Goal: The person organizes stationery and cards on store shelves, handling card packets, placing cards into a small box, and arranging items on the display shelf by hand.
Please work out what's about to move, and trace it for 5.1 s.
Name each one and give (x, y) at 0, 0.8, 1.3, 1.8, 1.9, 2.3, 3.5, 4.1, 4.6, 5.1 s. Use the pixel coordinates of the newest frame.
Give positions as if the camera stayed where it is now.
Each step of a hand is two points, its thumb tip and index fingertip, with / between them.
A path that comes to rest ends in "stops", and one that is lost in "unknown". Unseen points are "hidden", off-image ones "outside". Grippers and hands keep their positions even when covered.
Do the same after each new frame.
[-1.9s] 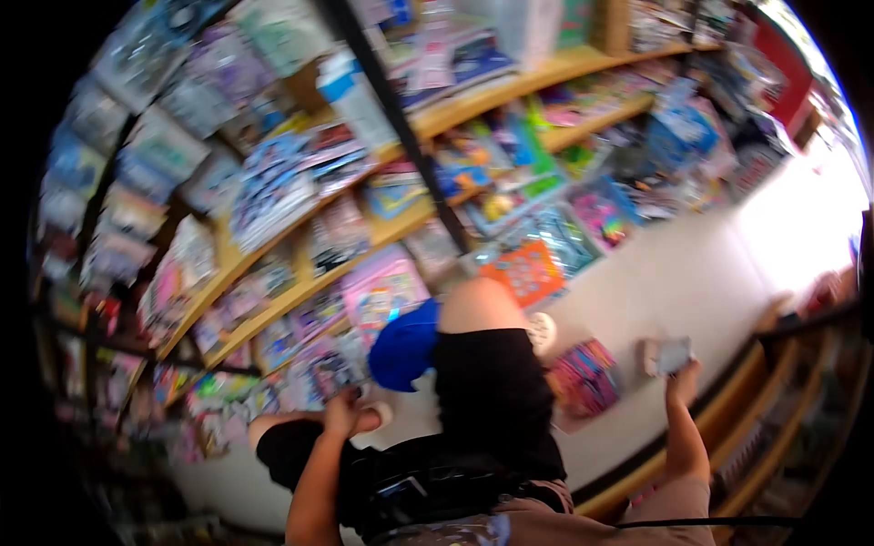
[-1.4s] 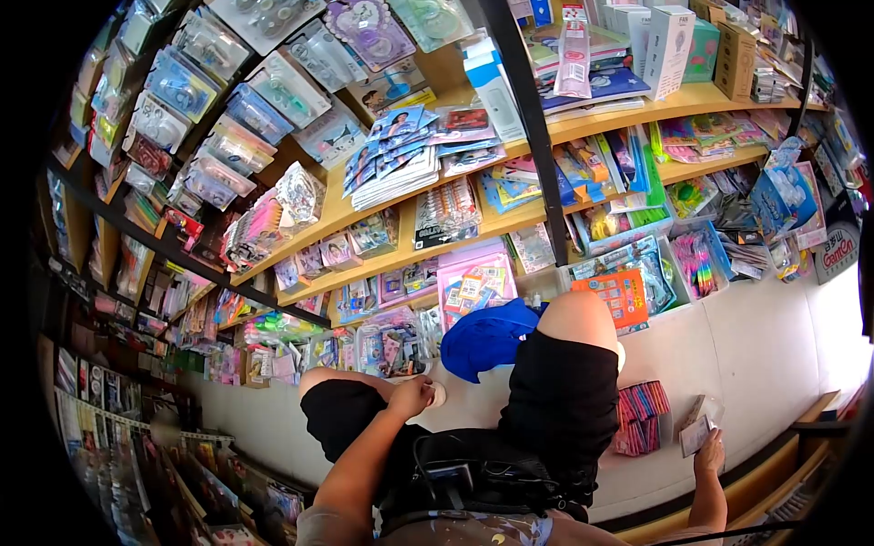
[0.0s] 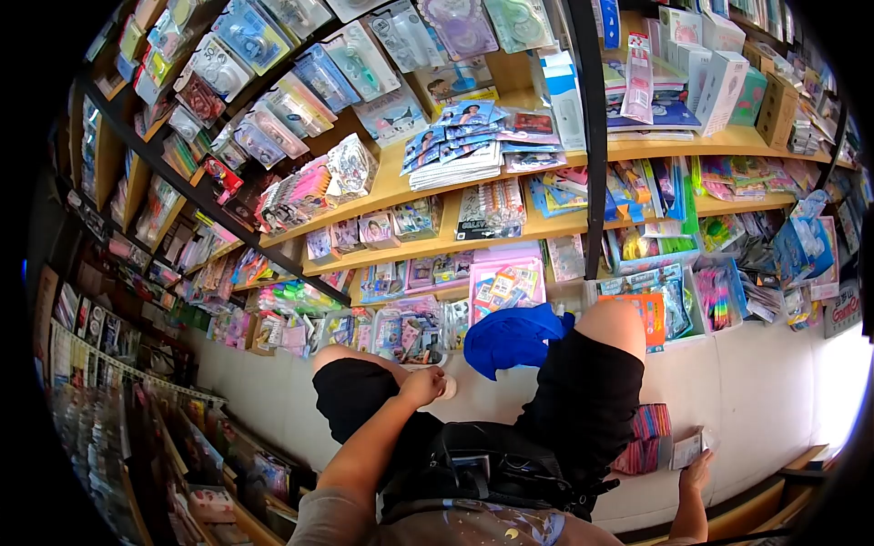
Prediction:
small white cardboard display box: (690, 448) (578, 264) (451, 343) (397, 332) (389, 330) (365, 290) (373, 279) (389, 261) (394, 256) (394, 249)
bunch of blue card packets: hidden hidden hidden hidden hidden hidden (459, 118) (458, 116) (460, 102) (389, 183)
left hand: (444, 381)/(439, 376) (430, 346)/(433, 339) (423, 340)/(436, 336) (378, 341)/(384, 342) (372, 339)/(377, 340) (344, 298)/(352, 297) (351, 284)/(357, 279) (368, 267)/(372, 269) (372, 264)/(376, 263) (371, 258)/(379, 251)
right hand: (695, 464)/(707, 451) (604, 283)/(623, 258) (468, 331)/(465, 335) (495, 307)/(497, 314) (495, 303)/(495, 310) (503, 314)/(503, 319) (497, 228)/(499, 235) (432, 112)/(485, 91) (444, 110)/(477, 83) (386, 176)/(390, 166)

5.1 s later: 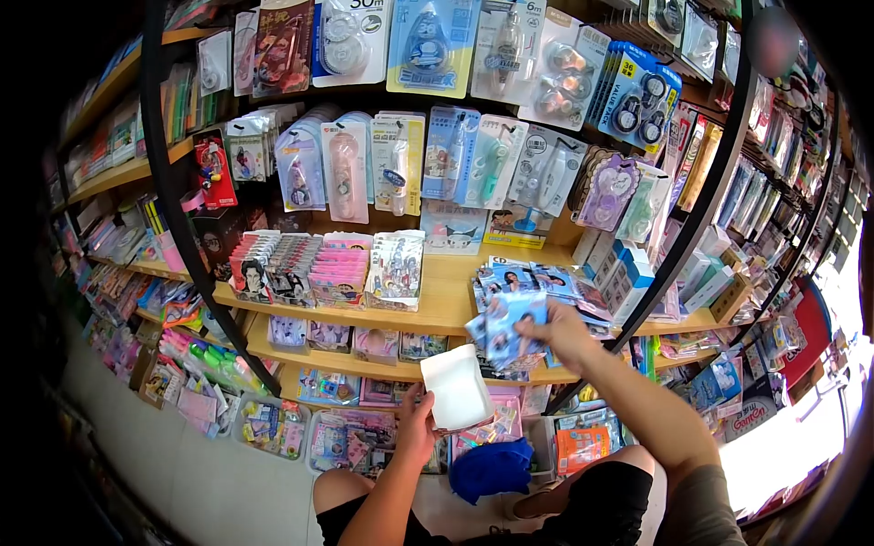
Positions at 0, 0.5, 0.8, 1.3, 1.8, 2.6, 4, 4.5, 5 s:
small white cardboard display box: (457, 389) (463, 412) (467, 416) (478, 424) (474, 422) (469, 418) stops
bunch of blue card packets: (508, 329) (461, 378) (472, 380) (475, 386) (476, 370) (466, 396) hidden hidden hidden
blue card packet: hidden hidden hidden hidden hidden (558, 285) (469, 395) stops
left hand: (429, 395)/(425, 383) (433, 403)/(437, 395) (437, 405)/(439, 397) (450, 413)/(451, 404) (444, 411)/(447, 406) (440, 409)/(446, 405) stops
right hand: (519, 325)/(519, 313) (467, 384)/(475, 373) (484, 383)/(489, 366) (486, 391)/(485, 366) (491, 355)/(492, 351) (545, 290)/(566, 280) (489, 382)/(484, 370) (544, 303)/(553, 290) (558, 285)/(583, 263)

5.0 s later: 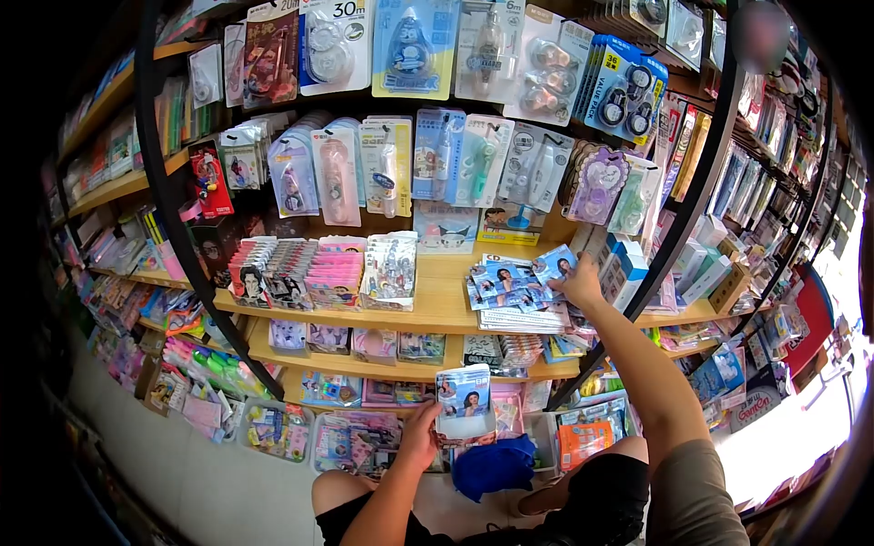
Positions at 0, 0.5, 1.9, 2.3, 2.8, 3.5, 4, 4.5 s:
blue card packet: (554, 268) (535, 311) (466, 403) (462, 401) hidden hidden hidden hidden
blue card packet: hidden hidden (540, 275) (561, 253) (467, 409) (465, 413) (459, 407) (457, 408)
blue card packet: hidden hidden hidden (489, 278) (489, 278) (485, 273) (496, 271) (466, 334)
right hand: (552, 280)/(577, 257) (549, 317)/(548, 310) (527, 293)/(565, 271) (558, 262)/(574, 248) (480, 406)/(464, 391) (473, 286)/(510, 264) (495, 277)/(523, 257) (487, 333)/(480, 330)

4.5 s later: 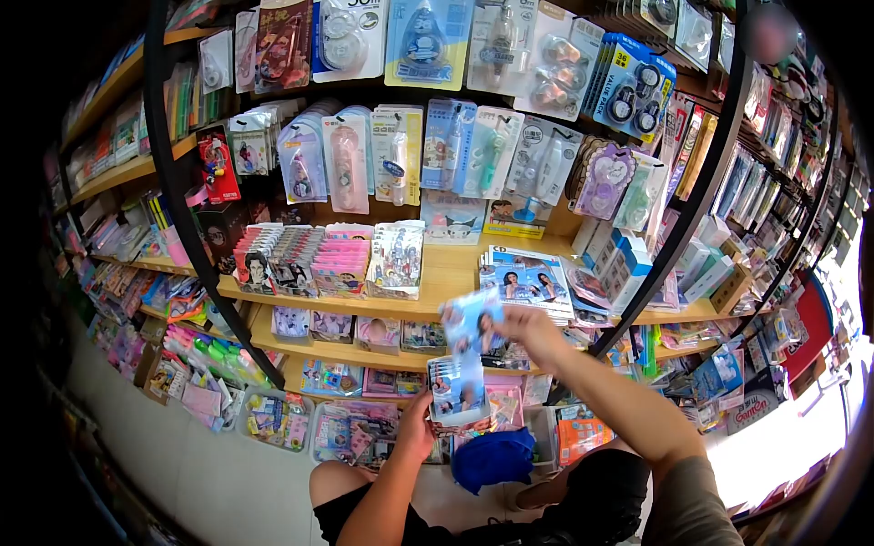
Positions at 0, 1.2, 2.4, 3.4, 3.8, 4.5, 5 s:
small white cardboard display box: (459, 404) (461, 403) (448, 395) (448, 393) (450, 398) (449, 397) (455, 317)
blue card packet: (472, 322) (463, 404) hidden hidden hidden hidden hidden
blue card packet: (504, 283) (505, 280) (448, 397) (449, 399) hidden hidden hidden
blue card packet: (542, 284) (542, 284) (542, 284) (527, 269) (453, 400) (450, 409) (459, 340)
left hand: (429, 393)/(439, 388) (430, 397)/(441, 393) (417, 393)/(432, 388) (415, 390)/(428, 387) (416, 395)/(428, 391) (414, 396)/(427, 389) (409, 317)/(423, 311)
right hand: (493, 322)/(486, 319) (503, 291)/(538, 264) (466, 394)/(468, 378) (530, 273)/(540, 266) (464, 394)/(462, 385) (474, 428)/(468, 399) (481, 363)/(482, 348)

